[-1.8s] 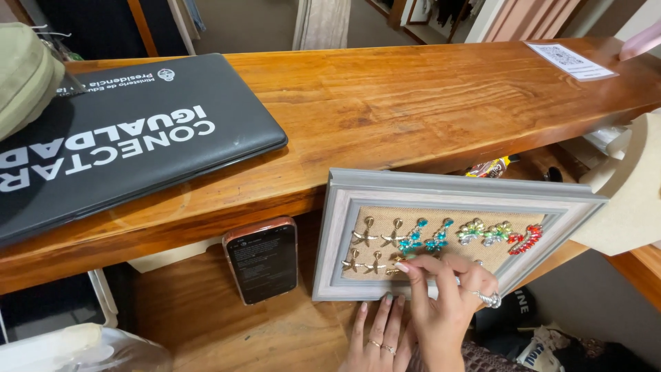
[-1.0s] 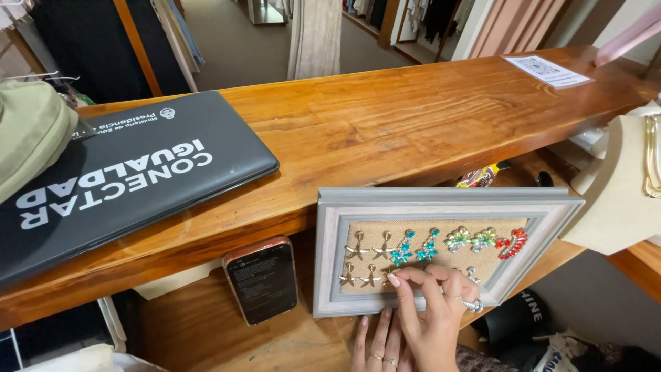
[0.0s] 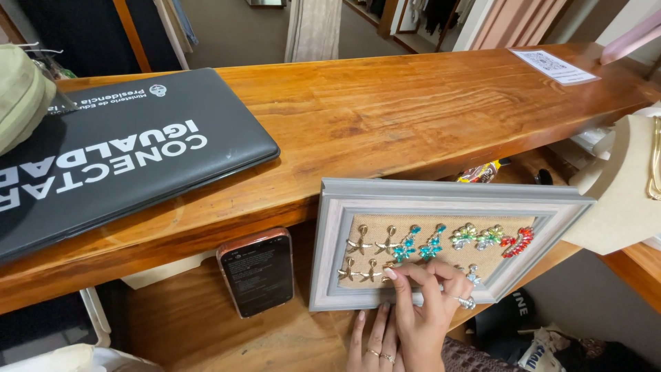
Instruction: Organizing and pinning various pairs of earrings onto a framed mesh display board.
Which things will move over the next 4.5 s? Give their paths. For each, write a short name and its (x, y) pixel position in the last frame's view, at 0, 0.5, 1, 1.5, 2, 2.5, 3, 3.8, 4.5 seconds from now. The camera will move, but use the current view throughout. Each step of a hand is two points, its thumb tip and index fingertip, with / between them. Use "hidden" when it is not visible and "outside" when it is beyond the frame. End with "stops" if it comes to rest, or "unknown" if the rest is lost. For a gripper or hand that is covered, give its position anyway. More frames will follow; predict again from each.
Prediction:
right hand: (394, 270)/(397, 268) (398, 274)/(398, 273) (406, 269)/(418, 269) (407, 273)/(412, 275) (390, 274)/(392, 271) (392, 271)/(400, 270) (406, 281)/(413, 279) (394, 276)/(395, 273) (404, 270)/(413, 266)

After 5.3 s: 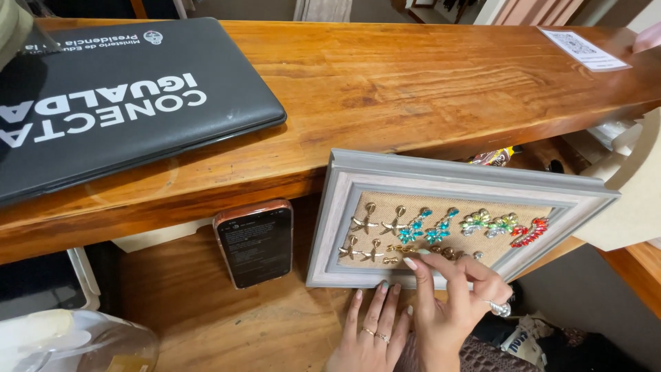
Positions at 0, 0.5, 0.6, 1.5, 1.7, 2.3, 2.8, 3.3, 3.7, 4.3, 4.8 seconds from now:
left hand: (401, 332)/(408, 306) (401, 333)/(408, 309) (407, 333)/(409, 308) (412, 324)/(408, 308) (417, 332)/(408, 302) (408, 324)/(407, 299) (414, 323)/(410, 305) (417, 327)/(412, 303) (410, 317)/(410, 299) (412, 311)/(411, 297) (411, 323)/(412, 299)
right hand: (417, 258)/(424, 255) (416, 260)/(419, 260) (413, 258)/(424, 259) (407, 266)/(441, 266) (410, 255)/(416, 255) (404, 252)/(414, 259) (411, 253)/(416, 259) (399, 263)/(404, 259) (398, 258)/(403, 259) (404, 258)/(404, 264) (401, 261)/(403, 256)

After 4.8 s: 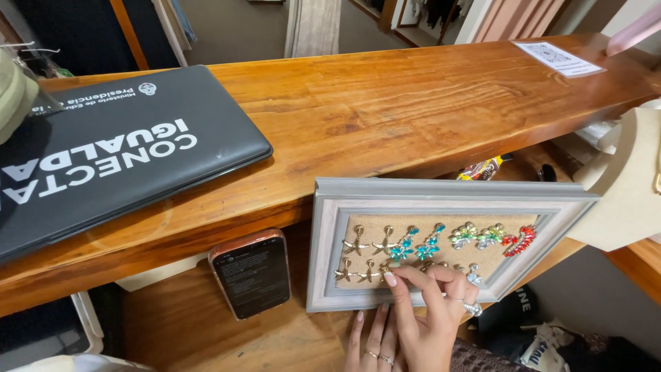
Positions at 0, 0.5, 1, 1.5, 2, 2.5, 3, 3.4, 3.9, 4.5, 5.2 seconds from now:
right hand: (393, 279)/(395, 273) (396, 283)/(397, 280) (395, 274)/(420, 274) (404, 278)/(408, 274) (408, 276)/(410, 275) (412, 270)/(413, 273) (411, 280)/(415, 280) (415, 277)/(427, 280) (408, 271)/(415, 274) (424, 281)/(422, 281) (402, 279)/(407, 275)

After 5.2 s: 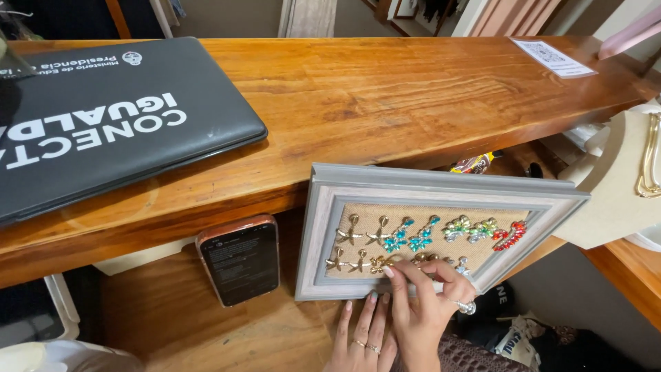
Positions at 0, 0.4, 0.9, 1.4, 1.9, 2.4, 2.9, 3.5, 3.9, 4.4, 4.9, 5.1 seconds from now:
small gold butterfly earring: (388, 262) (385, 269) (394, 308) (393, 311) (401, 293) (395, 263) (390, 266) (407, 285) (386, 294) (382, 308) (396, 303) (403, 292)
right hand: (393, 269)/(397, 264) (391, 272)/(395, 269) (426, 303)/(422, 298) (400, 318)/(402, 311) (406, 301)/(409, 290) (409, 265)/(401, 269) (397, 262)/(417, 261) (411, 287)/(414, 293) (381, 302)/(395, 297) (363, 313)/(363, 304) (393, 307)/(384, 292) (404, 299)/(398, 275)

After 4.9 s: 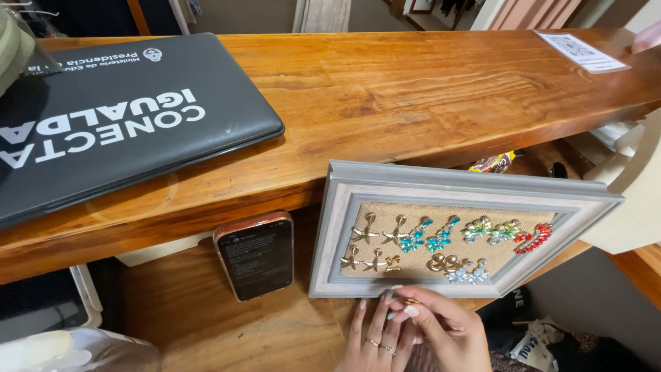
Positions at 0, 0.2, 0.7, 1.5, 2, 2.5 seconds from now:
small gold butterfly earring: (410, 302) (418, 291) (414, 274) (419, 277) (380, 294) (409, 273)
left hand: (416, 334)/(410, 317) (414, 334)/(413, 319) (411, 334)/(412, 317) (412, 334)/(410, 319) (397, 338)/(404, 311) (407, 335)/(410, 318)
right hand: (408, 305)/(398, 290) (419, 298)/(413, 273) (410, 284)/(424, 279) (423, 282)/(418, 270) (372, 299)/(367, 291) (415, 280)/(419, 274)

